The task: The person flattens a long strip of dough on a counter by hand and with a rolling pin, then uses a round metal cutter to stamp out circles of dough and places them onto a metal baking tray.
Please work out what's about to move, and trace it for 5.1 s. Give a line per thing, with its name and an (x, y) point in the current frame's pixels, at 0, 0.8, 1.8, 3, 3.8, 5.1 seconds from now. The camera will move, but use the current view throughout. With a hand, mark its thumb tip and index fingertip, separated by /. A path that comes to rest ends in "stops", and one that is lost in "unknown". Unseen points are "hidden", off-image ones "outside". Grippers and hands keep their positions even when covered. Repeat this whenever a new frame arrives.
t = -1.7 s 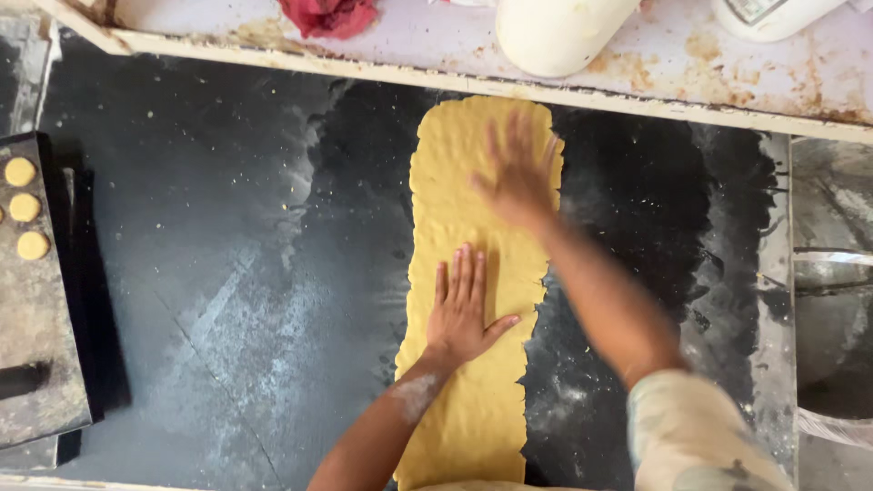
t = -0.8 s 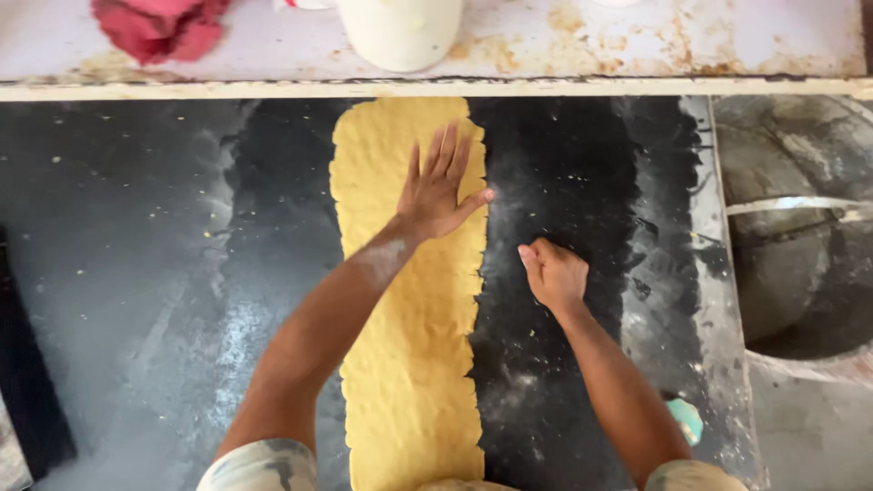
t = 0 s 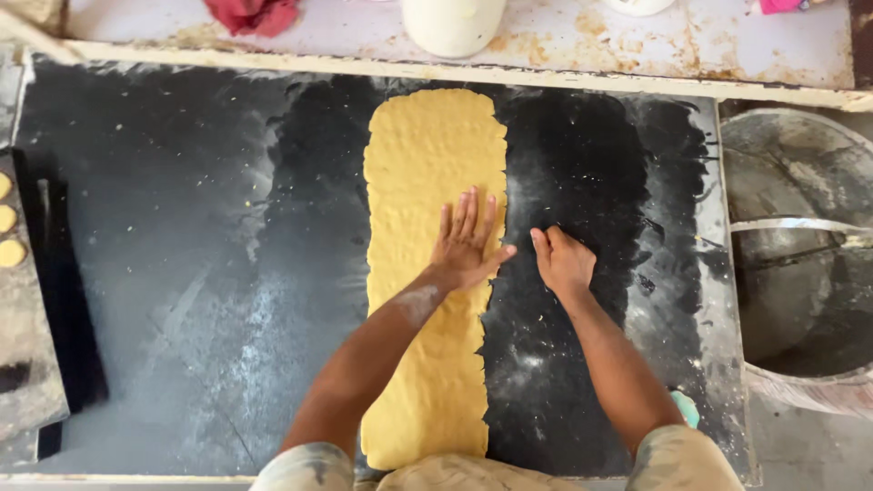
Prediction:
left hand: (516, 257)/(498, 203) (467, 322)/(437, 269) (448, 393)/(401, 341) (464, 402)/(411, 346) (428, 375)/(384, 340) outside
right hand: (533, 231)/(545, 245) (386, 185)/(400, 136) (377, 250)/(390, 191) (407, 309)/(425, 254) (431, 333)/(427, 291) outside

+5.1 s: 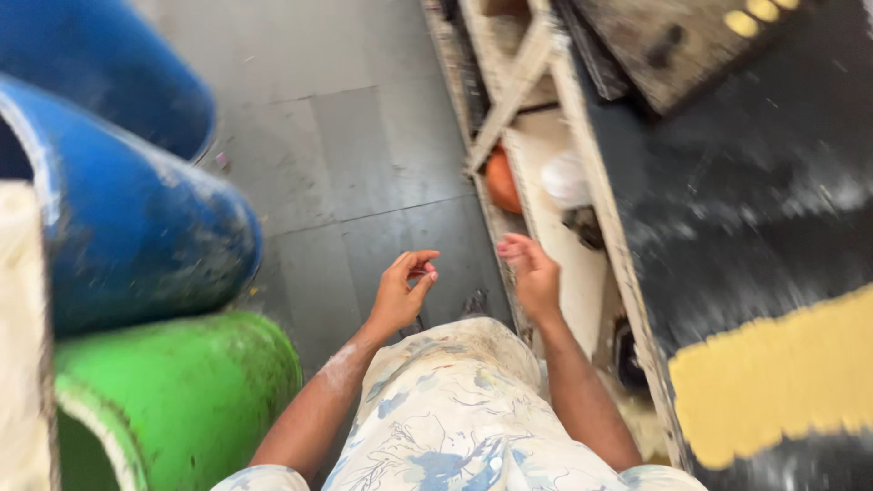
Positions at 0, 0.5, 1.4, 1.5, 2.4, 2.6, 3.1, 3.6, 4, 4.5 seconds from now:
handful of white flour: hidden hidden hidden outside (227, 442) (301, 405) (417, 454) outside outside outside
left hand: (434, 274)/(436, 255) (354, 237)/(341, 220) (11, 290)/outside (4, 306)/outside (337, 408)/(347, 427) (395, 382)/(406, 396) (476, 430)/(496, 433) (539, 436)/(549, 430) (584, 471)/(596, 461) (592, 439)/(597, 429)
right hand: (511, 246)/(506, 236) (397, 165)/(385, 152) outside outside (213, 451)/(218, 460) (296, 412)/(301, 418) (419, 462)/(427, 461) outside outside outside

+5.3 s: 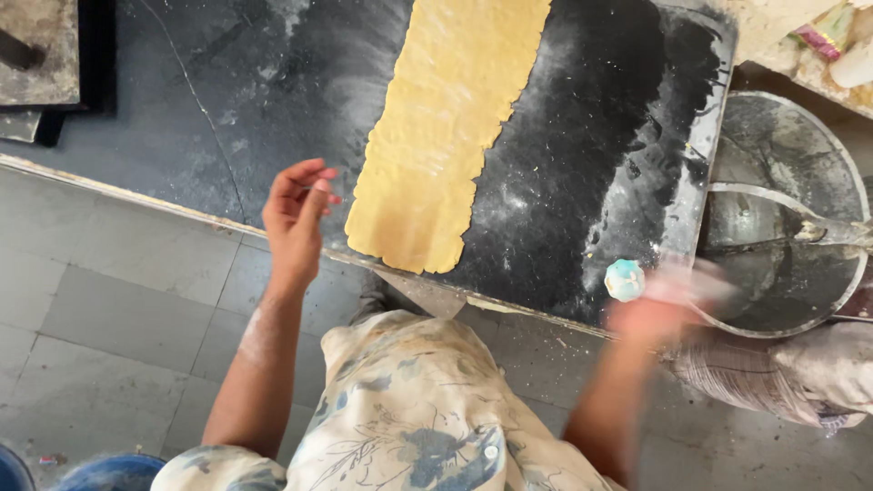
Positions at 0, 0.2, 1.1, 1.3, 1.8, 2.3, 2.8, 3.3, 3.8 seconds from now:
handful of white flour: (686, 284) (532, 264) hidden hidden hidden hidden hidden hidden hidden
left hand: (323, 183)/(318, 162) (347, 189)/(339, 162) (327, 213)/(318, 189) (363, 217)/(356, 192) (345, 276)/(345, 254) (243, 316)/(259, 298) (293, 391)/(313, 386) (286, 454)/(303, 452) outside
right hand: (618, 273)/(605, 266) (550, 254)/(530, 247) (430, 233)/(453, 181) (432, 243)/(452, 192) (357, 307)/(379, 243) (292, 353)/(308, 332) (308, 480)/(322, 478) (287, 468)/(305, 462) outside

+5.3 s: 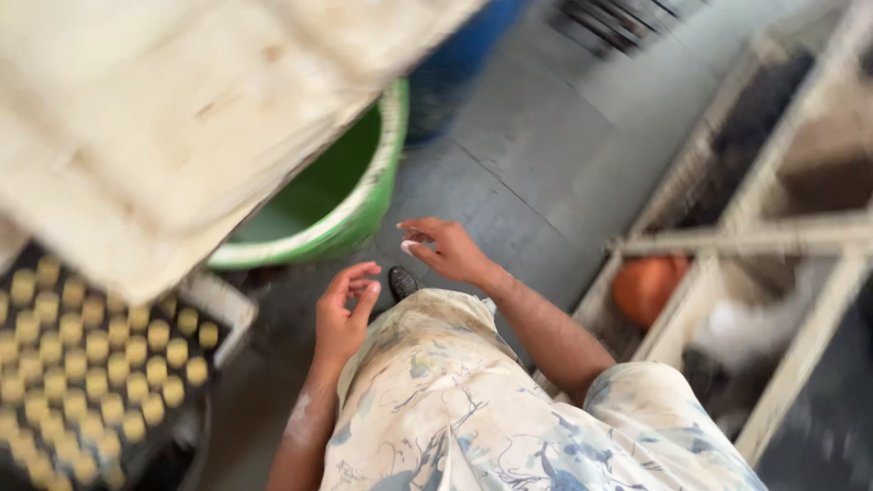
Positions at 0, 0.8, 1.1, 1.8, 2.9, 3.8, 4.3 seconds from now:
left hand: (376, 288)/(373, 266) (423, 388)/(438, 380) (429, 420)/(443, 413) outside/(530, 480) (668, 343)/(670, 343) (725, 224)/(734, 214) (728, 182)/(734, 175)
right hand: (409, 248)/(401, 225) (455, 428)/(466, 420) (458, 480)/(469, 474) outside (637, 407)/(649, 402) (749, 286)/(763, 282) (760, 227)/(774, 217)

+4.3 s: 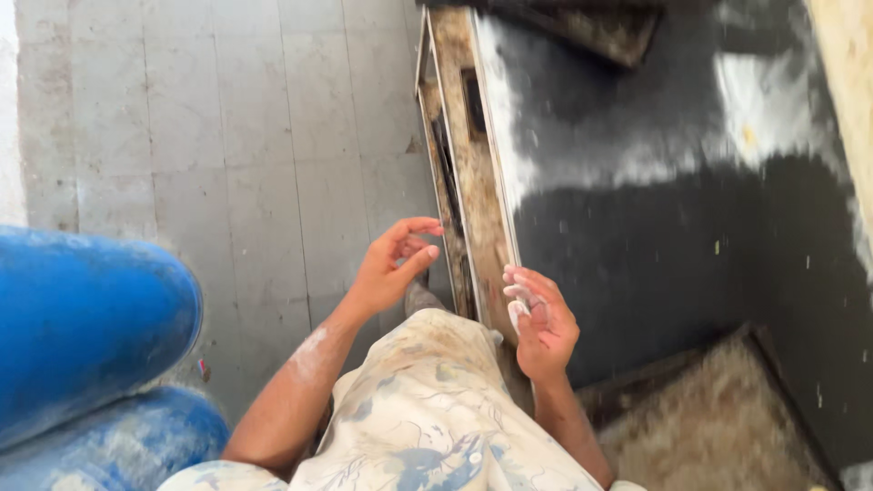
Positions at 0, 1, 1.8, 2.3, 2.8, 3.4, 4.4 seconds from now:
cream-colored rolling pin: hidden outside (636, 143) (524, 83) outside outside outside
left hand: (433, 257)/(435, 230) (403, 51)/(419, 33) (375, 26)/(385, 32) (395, 28)/(403, 42) (576, 35)/(562, 52) outside outside
right hand: (516, 306)/(520, 280) (441, 88)/(468, 50) (533, 174)/(521, 175) (356, 170)/(365, 177) (209, 130)/(226, 151) (218, 179)/(236, 196) outside/(369, 46)

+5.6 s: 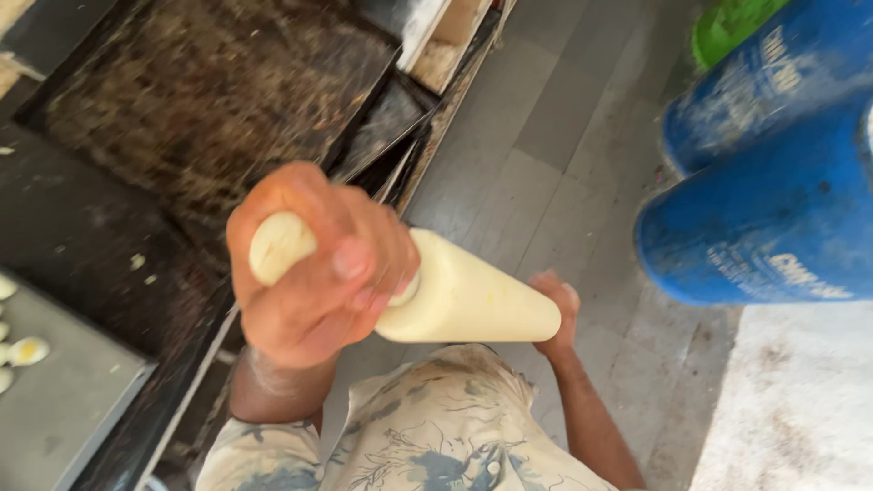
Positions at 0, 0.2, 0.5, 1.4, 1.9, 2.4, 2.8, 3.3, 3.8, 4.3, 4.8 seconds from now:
cream-colored rolling pin: (464, 297) (491, 254) (584, 103) outside outside outside outside outside outside outside outside
left hand: (345, 251)/(332, 266) (431, 99)/(424, 122) outside outside outside outside outside outside outside outside outside
right hand: (525, 310)/(537, 292) (537, 310)/(540, 298) (642, 210)/(653, 206) outside outside outside outside outside outside outside outside

